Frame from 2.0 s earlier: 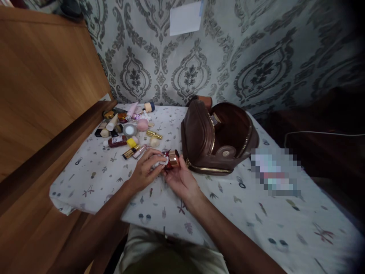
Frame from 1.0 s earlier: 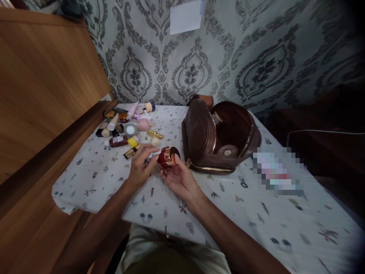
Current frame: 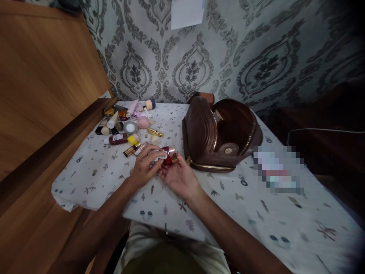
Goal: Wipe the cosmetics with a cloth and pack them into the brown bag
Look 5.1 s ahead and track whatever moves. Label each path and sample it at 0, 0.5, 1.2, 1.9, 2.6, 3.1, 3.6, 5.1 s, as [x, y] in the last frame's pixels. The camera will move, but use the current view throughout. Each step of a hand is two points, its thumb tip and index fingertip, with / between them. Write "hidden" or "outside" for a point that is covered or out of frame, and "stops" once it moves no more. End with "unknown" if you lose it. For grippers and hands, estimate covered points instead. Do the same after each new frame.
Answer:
white cloth: [160, 157] [155, 155] [159, 157] [160, 155] [161, 154] [164, 154] [167, 160] [158, 155]
left hand: [161, 158]/[167, 155] [159, 155]/[163, 152] [161, 158]/[167, 155] [160, 160]/[171, 150] [159, 156]/[166, 153] [160, 158]/[168, 154] [165, 165]/[173, 164] [157, 155]/[163, 152]
right hand: [174, 150]/[166, 154] [172, 151]/[166, 152] [177, 148]/[168, 152] [175, 148]/[170, 149] [174, 150]/[173, 150] [175, 149]/[167, 151] [183, 145]/[171, 150] [172, 152]/[167, 150]

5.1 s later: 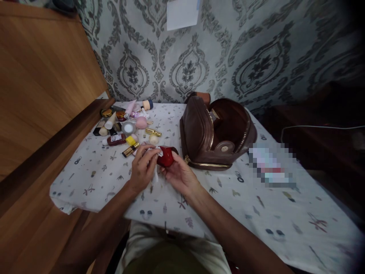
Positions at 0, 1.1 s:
red jar with gold lid: [167, 157] [242, 97]
white cloth: [158, 155] [164, 184]
left hand: [157, 155]/[163, 151] [175, 168]/[171, 167]
right hand: [172, 151]/[167, 150] [227, 109]/[243, 92]

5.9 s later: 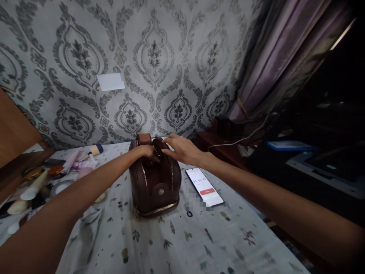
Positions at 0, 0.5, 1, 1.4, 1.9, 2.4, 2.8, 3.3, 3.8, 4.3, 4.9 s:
white cloth: [87, 231] [87, 231] [87, 231] [87, 231] [87, 231] [87, 231] [82, 240] [85, 233] [85, 233] [89, 230] [80, 234]
round pink compact: hidden hidden hidden hidden hidden hidden hidden hidden hidden [84, 151] [76, 163]
pale pink tube: [71, 160] [71, 160] [71, 160] [71, 160] [71, 160] [71, 160] [71, 160] [78, 161] [86, 163] [90, 165] [90, 165]
left hand: [160, 157]/[159, 154] [160, 154]/[159, 151] [162, 156]/[160, 154] [156, 146]/[156, 145] [105, 204]/[109, 202] [91, 210]/[95, 209] [68, 170]/[69, 169] [75, 162]/[72, 158] [79, 168]/[79, 163] [87, 155]/[85, 152] [79, 168]/[79, 152]
right hand: [164, 150]/[162, 145] [165, 152]/[162, 146] [165, 152]/[162, 144] [165, 153]/[164, 140] [158, 153]/[156, 141] [86, 218]/[91, 227] [87, 207]/[95, 217] [92, 205]/[98, 216] [93, 205]/[98, 216] [98, 206]/[101, 216] [97, 196]/[98, 202]

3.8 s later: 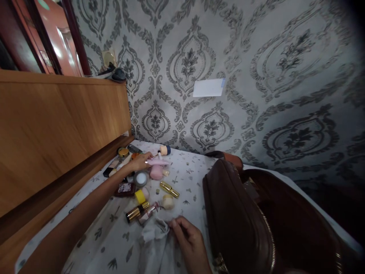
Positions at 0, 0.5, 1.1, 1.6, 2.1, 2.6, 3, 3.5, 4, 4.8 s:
white cloth: [155, 241] [155, 238] [154, 242] [151, 254] [150, 237] [184, 256] [170, 246] [157, 246] [163, 234] [176, 254]
round pink compact: hidden [156, 148] [161, 163] [193, 239] [189, 243] outside [182, 268] outside [186, 268] [187, 252]
left hand: [152, 164]/[152, 159] [157, 152]/[155, 149] [164, 170]/[164, 152] [167, 229]/[169, 209] [159, 231]/[159, 224] [189, 251]/[184, 238] [181, 241]/[179, 222] [179, 252]/[175, 222] [177, 240]/[174, 227] outside/[184, 222]
right hand: [172, 219]/[170, 233] [172, 221]/[170, 233] [182, 215]/[174, 217] [205, 232]/[191, 227] [204, 237]/[189, 234] [187, 270]/[181, 244] outside/[173, 243] outside/[194, 249] outside/[181, 250] [200, 241]/[186, 238]

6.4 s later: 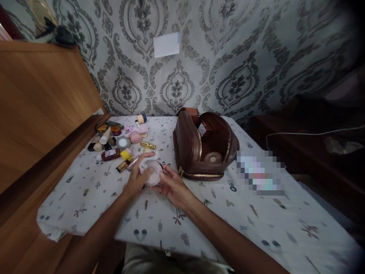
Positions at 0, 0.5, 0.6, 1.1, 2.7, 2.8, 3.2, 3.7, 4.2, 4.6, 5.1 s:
white cloth: [144, 164] [157, 169] [154, 167] [148, 171] [145, 174] [146, 174] [156, 170] [141, 174] [146, 162] [146, 162] [143, 170]
round pink compact: [152, 173] [158, 175] [156, 173] [151, 179] [154, 171] [154, 171] [157, 175] [155, 172] [160, 163] [155, 167] [155, 171]
left hand: [153, 166]/[152, 156] [166, 181]/[165, 167] [161, 175]/[161, 166] [149, 165]/[152, 169] [160, 182]/[157, 158] [159, 180]/[158, 159] [159, 175]/[162, 171] [147, 164]/[141, 178] [158, 171]/[149, 161] [153, 170]/[150, 157] [149, 166]/[149, 162]
right hand: [160, 173]/[160, 169] [165, 167]/[157, 169] [165, 166]/[158, 169] [152, 181]/[151, 173] [162, 164]/[155, 187] [162, 165]/[157, 189] [161, 165]/[156, 183] [156, 169]/[153, 182] [161, 165]/[156, 177] [158, 174]/[156, 162] [154, 183]/[153, 162]

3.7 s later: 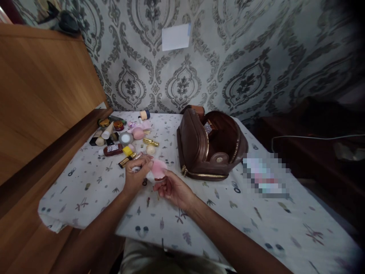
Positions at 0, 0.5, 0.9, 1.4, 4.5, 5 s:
white cloth: [146, 171] [151, 159] [150, 160] [147, 167] hidden [156, 180]
round pink compact: [159, 170] [165, 161] [159, 165] [160, 169] hidden hidden
left hand: [153, 162]/[145, 175] [163, 169]/[154, 158] [158, 168]/[154, 154] [154, 164]/[154, 160] unknown
right hand: [160, 166]/[157, 180] [166, 163]/[160, 175] [164, 173]/[161, 159] [159, 181]/[157, 160] unknown

